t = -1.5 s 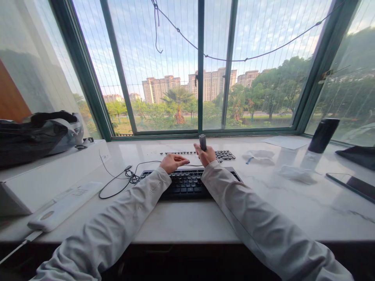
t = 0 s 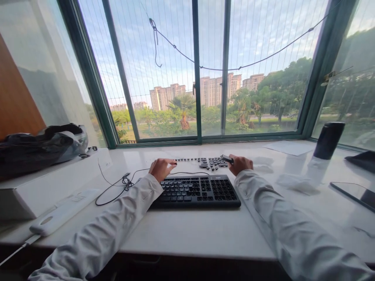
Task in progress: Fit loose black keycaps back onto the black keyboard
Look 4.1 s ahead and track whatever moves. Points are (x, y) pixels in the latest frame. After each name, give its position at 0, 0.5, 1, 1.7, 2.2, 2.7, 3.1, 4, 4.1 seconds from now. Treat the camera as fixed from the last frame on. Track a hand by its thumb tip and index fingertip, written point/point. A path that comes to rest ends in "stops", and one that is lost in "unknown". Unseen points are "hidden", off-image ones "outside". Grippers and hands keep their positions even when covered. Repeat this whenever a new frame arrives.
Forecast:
black keycap puller tool: (228, 160) (226, 159) (224, 159) (223, 159) (225, 158) (232, 148) (194, 154) (190, 158) (190, 157)
left hand: (176, 165)/(177, 163) (194, 160)/(194, 160) (196, 161)/(195, 160) (195, 161)/(195, 159) (180, 163)/(179, 163) (180, 177)/(180, 177) (178, 181)/(178, 179) stops
right hand: (229, 161)/(230, 160) (230, 160)/(229, 160) (227, 161)/(228, 161) (228, 162)/(228, 161) (229, 161)/(229, 162) (221, 150)/(226, 158) (187, 155)/(191, 161) (183, 157)/(185, 165) (183, 157)/(185, 165)

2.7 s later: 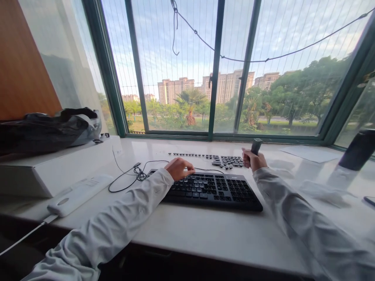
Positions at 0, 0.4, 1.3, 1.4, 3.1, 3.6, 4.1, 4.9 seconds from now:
black keycap puller tool: (255, 148) (211, 151) (206, 154) (206, 153) hidden (196, 156) (197, 158) (209, 175)
left hand: (195, 172)/(194, 172) (193, 177)/(192, 175) (193, 179)/(192, 175) (192, 179)/(192, 175) (193, 178)/(191, 177) (192, 178)/(188, 178) unknown
right hand: (242, 149)/(246, 158) (203, 150)/(208, 158) (198, 152)/(201, 161) (199, 152)/(201, 161) unknown

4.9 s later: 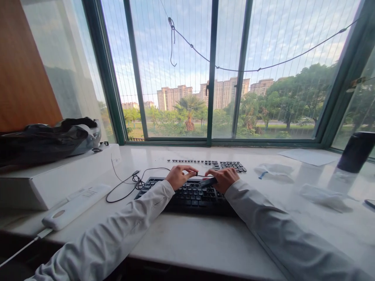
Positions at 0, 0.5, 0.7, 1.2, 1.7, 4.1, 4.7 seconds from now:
black keycap puller tool: (209, 182) (208, 186) (207, 185) (206, 186) (209, 184) (223, 171) (221, 169)
black keycap: (197, 173) (202, 177) (202, 178) (202, 180) (201, 179) hidden hidden
left hand: (197, 173)/(198, 172) (203, 178)/(201, 177) (203, 178)/(201, 177) (204, 183)/(200, 178) (203, 182)/(201, 177) unknown
right hand: (206, 180)/(207, 175) (206, 183)/(204, 178) (207, 182)/(204, 178) (208, 183)/(204, 179) (209, 183)/(207, 179) (231, 176)/(231, 172) (221, 168)/(225, 170)

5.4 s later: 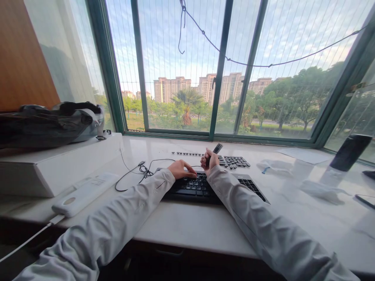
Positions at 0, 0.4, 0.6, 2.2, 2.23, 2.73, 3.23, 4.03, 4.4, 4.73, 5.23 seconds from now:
black keycap puller tool: (215, 151) (212, 153) (213, 153) (203, 154) (203, 154) (205, 154) (208, 150) (201, 156) (204, 153) (226, 159) (231, 159)
left hand: (197, 176)/(196, 173) (196, 175)/(196, 173) (196, 176)/(196, 173) (198, 176)/(192, 176) (198, 176)/(192, 176) (197, 176)/(194, 174) (195, 164)/(193, 164) (195, 160)/(195, 157) (192, 159)/(193, 156) (189, 158)/(189, 156) (195, 155)/(194, 155)
right hand: (206, 147)/(208, 156) (202, 152)/(205, 159) (202, 153)/(206, 160) (192, 154)/(199, 164) (192, 154)/(199, 164) (193, 156)/(199, 166) (198, 150)/(198, 160) (194, 161)/(195, 162) (198, 156)/(196, 158) (225, 162)/(226, 162) (236, 162)/(236, 163)

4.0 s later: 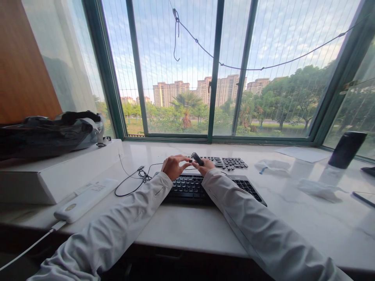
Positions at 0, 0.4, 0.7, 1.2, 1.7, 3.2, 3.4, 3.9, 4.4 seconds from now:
black keycap puller tool: (197, 159) (200, 156) (222, 162) (227, 161) (232, 161) stops
left hand: (191, 164)/(191, 160) (189, 163)/(189, 159) (186, 161)/(186, 159) (192, 158)/(191, 158) (204, 158)/(203, 159) stops
right hand: (191, 164)/(193, 166) (195, 160)/(194, 161) (222, 164)/(223, 164) (232, 164)/(233, 165) (240, 165)/(239, 165) (239, 166)/(238, 165) (239, 166)/(238, 165) (240, 165)/(238, 165) (238, 162)/(238, 164)

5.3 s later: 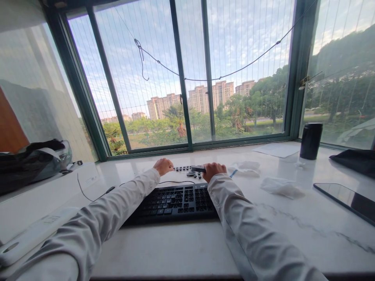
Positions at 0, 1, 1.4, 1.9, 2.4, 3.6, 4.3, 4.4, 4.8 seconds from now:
black keycap puller tool: (199, 169) (192, 167) (171, 166) (169, 169) (166, 169) hidden (156, 171) (155, 172) (166, 170)
left hand: (174, 170)/(173, 168) (151, 196)/(154, 193) (151, 196)/(155, 191) (152, 195)/(156, 191) (152, 194)/(156, 191) (152, 195)/(152, 196) (153, 194)/(152, 196) (153, 195)/(152, 195) (152, 192)/(154, 191)
right hand: (204, 170)/(205, 171) (186, 167)/(192, 172) (164, 163)/(164, 172) (162, 167)/(163, 176) (159, 167)/(159, 177) unknown

